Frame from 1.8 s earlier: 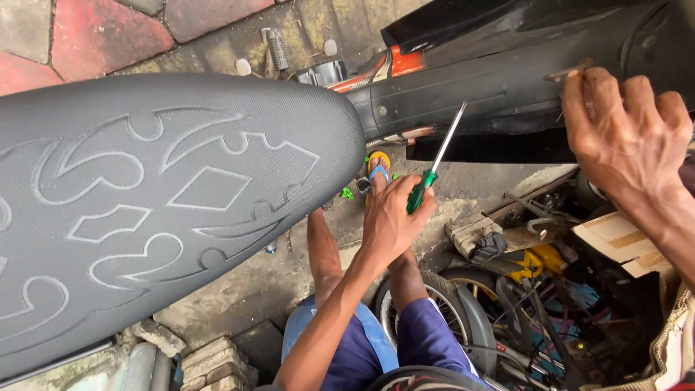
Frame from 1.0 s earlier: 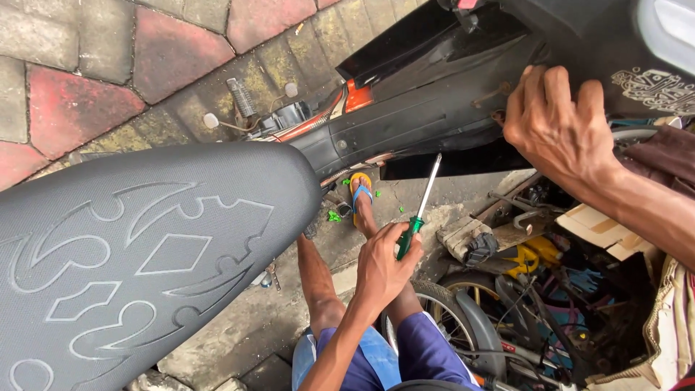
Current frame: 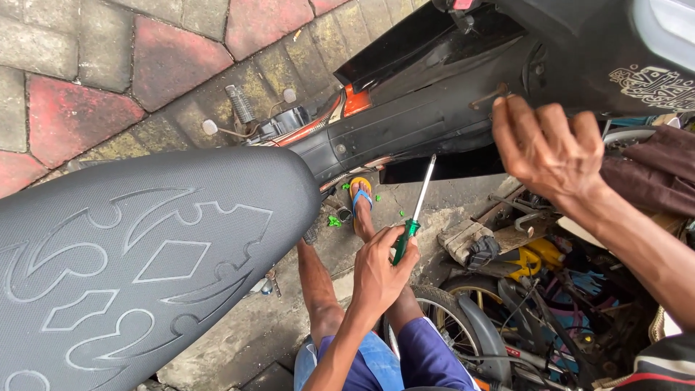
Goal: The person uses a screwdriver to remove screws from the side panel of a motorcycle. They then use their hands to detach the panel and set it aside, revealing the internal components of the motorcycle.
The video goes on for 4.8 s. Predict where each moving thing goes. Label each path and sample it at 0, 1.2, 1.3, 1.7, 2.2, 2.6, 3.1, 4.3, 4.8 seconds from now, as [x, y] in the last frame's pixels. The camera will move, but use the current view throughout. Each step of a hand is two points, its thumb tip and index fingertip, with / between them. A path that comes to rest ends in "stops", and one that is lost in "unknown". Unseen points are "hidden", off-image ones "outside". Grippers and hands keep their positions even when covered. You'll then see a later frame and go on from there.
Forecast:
green-handled screwdriver: [417, 214] [397, 113] [390, 114] [412, 125] [401, 137] [412, 150] [416, 146] [407, 249] [408, 247]
small metal screw: hidden [446, 141] [450, 142] [461, 154] hidden hidden hidden hidden hidden
left hand: [414, 241]/[411, 235] [446, 142]/[422, 149] [444, 148]/[415, 154] [461, 161]/[428, 170] [434, 178]/[407, 182] [433, 193]/[406, 192] [425, 202]/[404, 191] [523, 74]/[524, 69] [520, 76]/[526, 76]
right hand: [512, 99]/[507, 96] [444, 143]/[480, 126] [447, 145]/[493, 125] [459, 163]/[501, 141] [441, 164]/[439, 150] [416, 181]/[412, 164] [416, 182]/[407, 166] [404, 239]/[402, 230] [405, 238]/[400, 230]

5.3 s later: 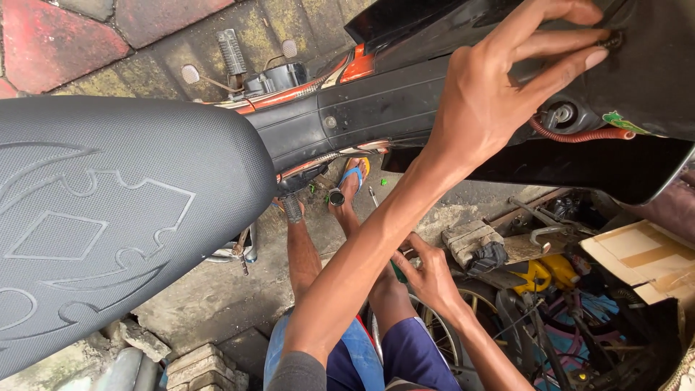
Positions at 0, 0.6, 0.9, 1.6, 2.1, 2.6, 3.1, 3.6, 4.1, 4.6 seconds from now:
green-handled screwdriver: [386, 223] [384, 224] [386, 231] [399, 228] [414, 251] [411, 239] [412, 234] [417, 234] stops
left hand: [597, 60]/[591, 29] [590, 62]/[604, 35] [592, 60]/[604, 32] [598, 66]/[600, 39] [601, 56]/[605, 36] [603, 55]/[606, 38] [605, 51]/[609, 33] [602, 49]/[606, 34] [608, 49]/[609, 34] [609, 50]/[600, 53]
right hand: [392, 251]/[391, 235] [397, 257]/[396, 254] [405, 261]/[422, 274] [410, 256]/[412, 248] [411, 259]/[414, 240] [411, 256]/[415, 238] [413, 257]/[417, 238] [417, 256]/[421, 238] stops

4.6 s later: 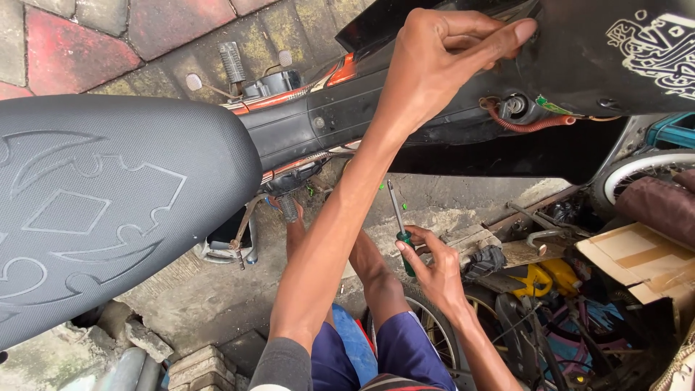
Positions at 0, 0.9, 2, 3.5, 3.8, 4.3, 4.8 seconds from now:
green-handled screwdriver: [401, 225] [400, 220] [408, 94] [416, 81] [418, 77] [417, 66] [415, 39]
small metal screw: hidden hidden [516, 34] [530, 30] stops
left hand: [517, 43]/[523, 48] [526, 50]/[526, 33] [345, 140]/[331, 134] [347, 118]/[335, 110] [348, 112]/[343, 101] [344, 91]/[332, 114] [349, 68]/[314, 36]
right hand: [401, 247]/[407, 228] [398, 241]/[405, 223] [389, 110]/[384, 94] [397, 93]/[395, 80] [398, 91]/[397, 76] [395, 79]/[396, 58] [396, 53]/[397, 16]

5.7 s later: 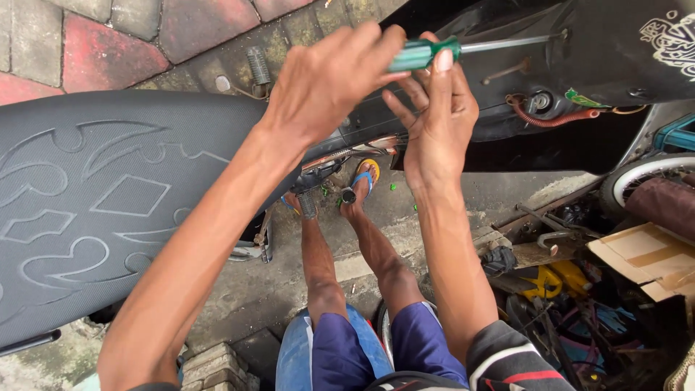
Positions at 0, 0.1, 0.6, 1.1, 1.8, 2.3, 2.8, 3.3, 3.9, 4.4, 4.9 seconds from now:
green-handled screwdriver: [465, 48] [466, 56] [465, 58] [466, 61] [461, 71] [466, 66] [466, 58] [468, 46] [466, 40] [463, 56] [456, 46]
left hand: [397, 66]/[389, 40] [388, 51]/[401, 45] [406, 57]/[389, 110] [414, 101]/[388, 59] [433, 104]/[392, 72] [429, 92]/[382, 100] [434, 95]/[399, 63] [432, 72]/[391, 56] [424, 35]/[392, 77] [419, 86]/[395, 65] [404, 60]/[382, 38]
right hand: [443, 61]/[423, 39] [443, 57]/[414, 53] [450, 61]/[415, 54] [445, 60]/[418, 65] [454, 58]/[423, 75] [462, 65]/[426, 61] [454, 52]/[424, 71] [463, 54]/[434, 85] [461, 41]/[436, 74] [449, 62]/[427, 45] [418, 52]/[389, 32]

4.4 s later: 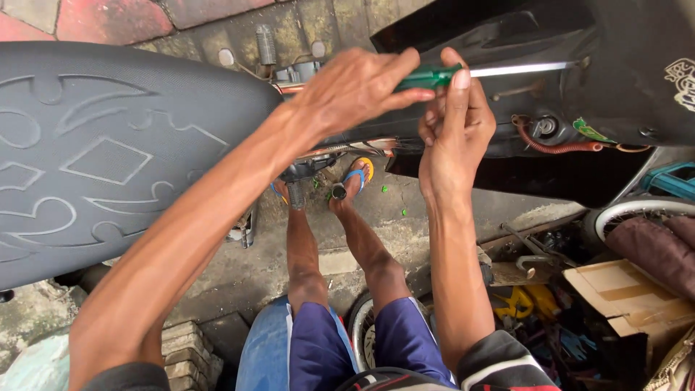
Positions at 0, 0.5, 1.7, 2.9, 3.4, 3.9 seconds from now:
green-handled screwdriver: [478, 73] [472, 61] [468, 80] [418, 59] [450, 68] [479, 76]
left hand: [428, 96]/[406, 71] [416, 67]/[398, 41] [278, 129]/[243, 62] unknown
right hand: [464, 77]/[442, 56] [434, 62]/[406, 36] [454, 40]/[417, 96] [507, 83]/[460, 43] [519, 103]/[468, 82] [483, 156]/[449, 162]

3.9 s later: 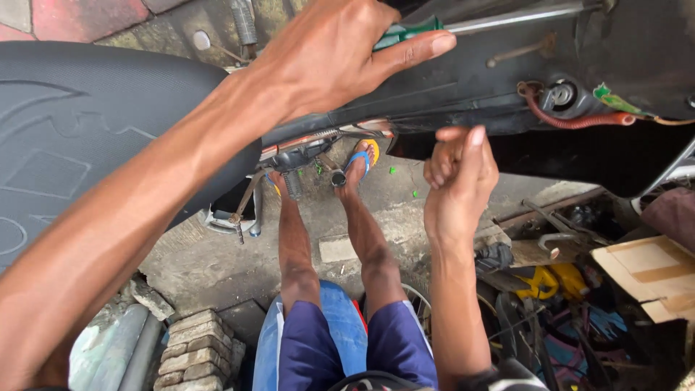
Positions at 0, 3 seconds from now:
right hand: [479, 133]/[439, 141] [435, 237]/[432, 232]

